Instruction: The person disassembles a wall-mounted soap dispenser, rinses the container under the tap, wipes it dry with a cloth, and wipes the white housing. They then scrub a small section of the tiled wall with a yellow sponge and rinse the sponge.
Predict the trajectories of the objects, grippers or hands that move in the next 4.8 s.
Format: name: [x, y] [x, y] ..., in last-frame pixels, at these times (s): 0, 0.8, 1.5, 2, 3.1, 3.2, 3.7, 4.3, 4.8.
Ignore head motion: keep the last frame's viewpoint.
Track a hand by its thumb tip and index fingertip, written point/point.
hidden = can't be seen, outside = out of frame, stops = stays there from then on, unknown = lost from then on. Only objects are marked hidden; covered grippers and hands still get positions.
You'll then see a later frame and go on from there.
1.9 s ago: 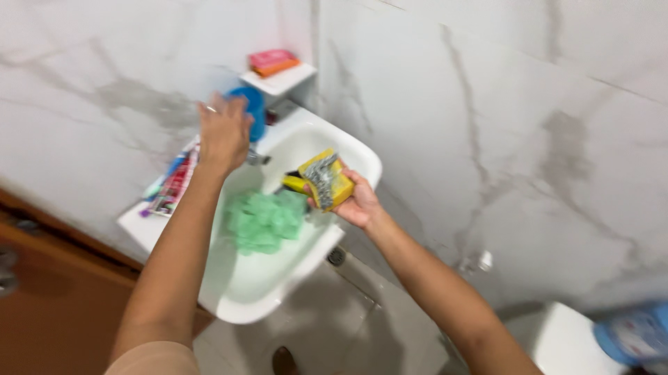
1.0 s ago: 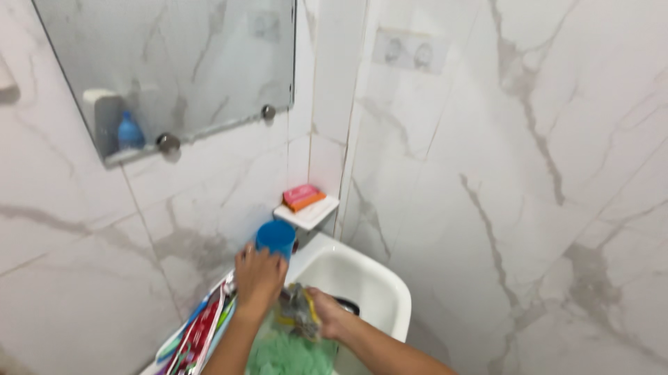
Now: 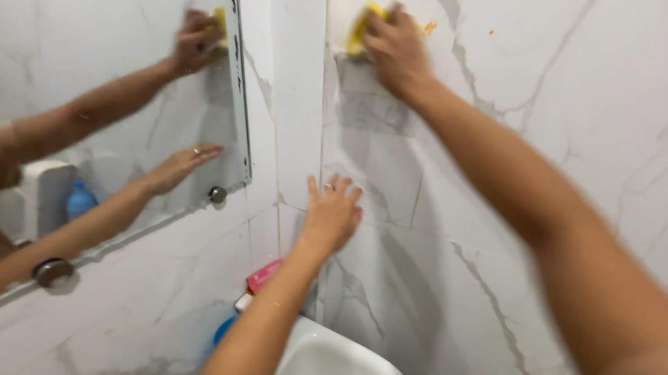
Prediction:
yellow sponge with silver scouring side: [365, 29] [408, 92] [414, 26] [406, 47] outside [453, 37] outside [300, 102] [298, 86]
left hand: [357, 211]/[356, 192] [344, 122]/[351, 86] [331, 117]/[341, 76] [332, 116]/[340, 76] [332, 121]/[338, 85] [328, 119]/[334, 83] [326, 120]/[333, 85] [303, 201]/[309, 172] [285, 207]/[289, 179]
right hand: [381, 54]/[376, 52] [410, 79]/[420, 63] [436, 26]/[432, 21] [428, 46]/[424, 35] [462, 57]/[458, 41] [473, 61]/[470, 44] [504, 37]/[496, 21] [319, 102]/[310, 99] [311, 120]/[303, 104]

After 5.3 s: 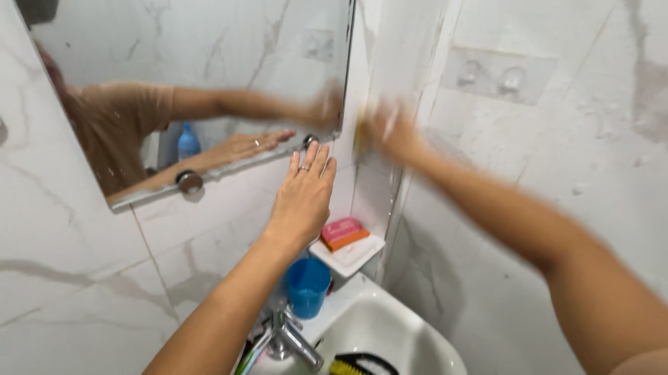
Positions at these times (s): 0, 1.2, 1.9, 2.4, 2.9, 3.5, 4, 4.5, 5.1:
yellow sponge with silver scouring side: [362, 132] [260, 184] [193, 326] outside outside outside stops
blue plastic cup: [308, 286] [308, 286] [308, 286] [308, 286] [308, 286] [308, 286] [308, 286] [331, 317] [307, 374]
left hand: [312, 192]/[326, 157] [218, 275]/[232, 228] [145, 316]/[151, 293] [294, 301]/[289, 290] [294, 277]/[280, 281] [304, 321]/[324, 313] [297, 328]/[296, 327] [297, 285]/[281, 275] [295, 257]/[285, 262]
right hand: [372, 126]/[365, 109] [286, 183]/[284, 164] [214, 350]/[209, 317] [388, 349]/[390, 335] [288, 322]/[290, 334] [317, 321]/[312, 319] [313, 316]/[315, 278] [323, 327]/[354, 316] outside/[325, 331]

